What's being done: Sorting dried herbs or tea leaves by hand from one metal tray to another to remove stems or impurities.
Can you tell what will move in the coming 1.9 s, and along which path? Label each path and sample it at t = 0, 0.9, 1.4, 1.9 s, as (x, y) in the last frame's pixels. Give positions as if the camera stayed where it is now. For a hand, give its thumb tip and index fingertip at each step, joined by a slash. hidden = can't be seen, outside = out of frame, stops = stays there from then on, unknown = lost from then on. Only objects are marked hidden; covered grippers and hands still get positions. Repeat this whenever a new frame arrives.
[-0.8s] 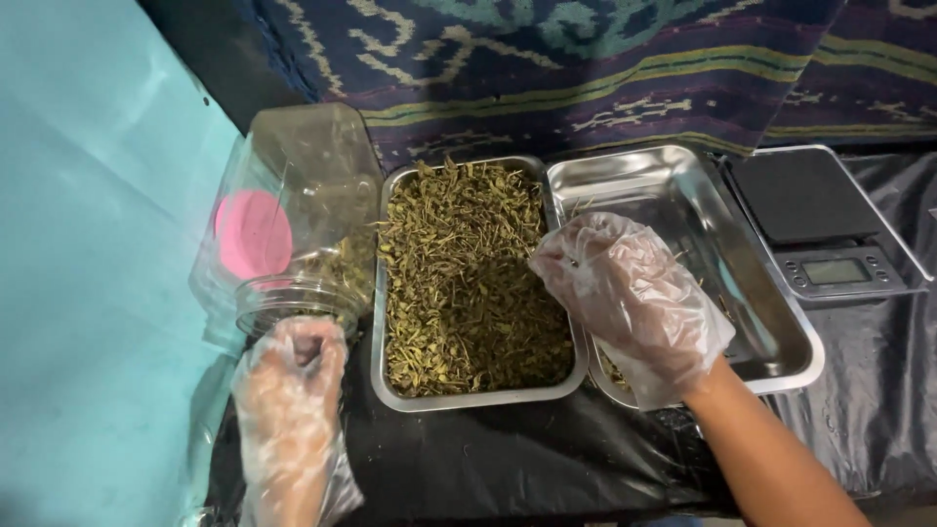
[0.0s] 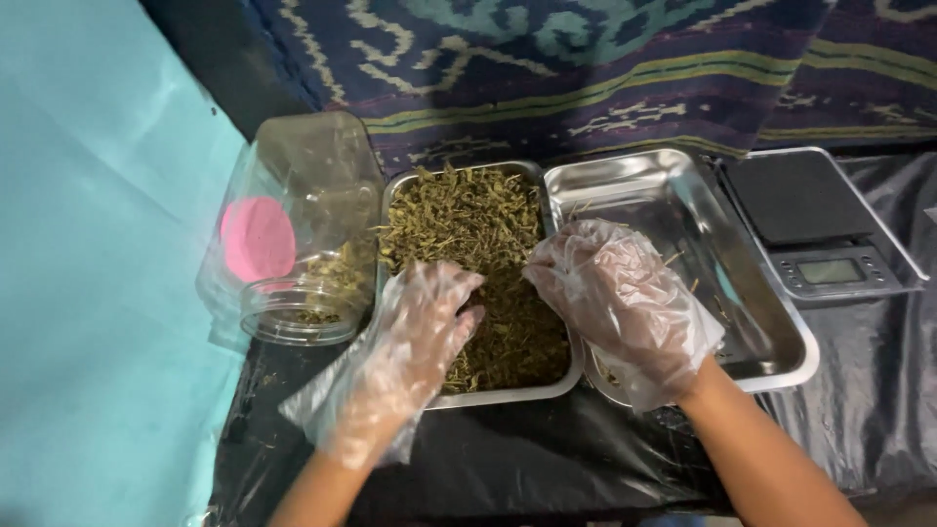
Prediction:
pinch of dried leaves: hidden (374, 352) (305, 319) hidden
left hand: (421, 299)/(446, 275) (402, 355)/(394, 341) (279, 340)/(328, 331) (372, 362)/(371, 369)
right hand: (565, 242)/(527, 269) (558, 242)/(526, 272) (544, 260)/(543, 268) (527, 287)/(534, 273)

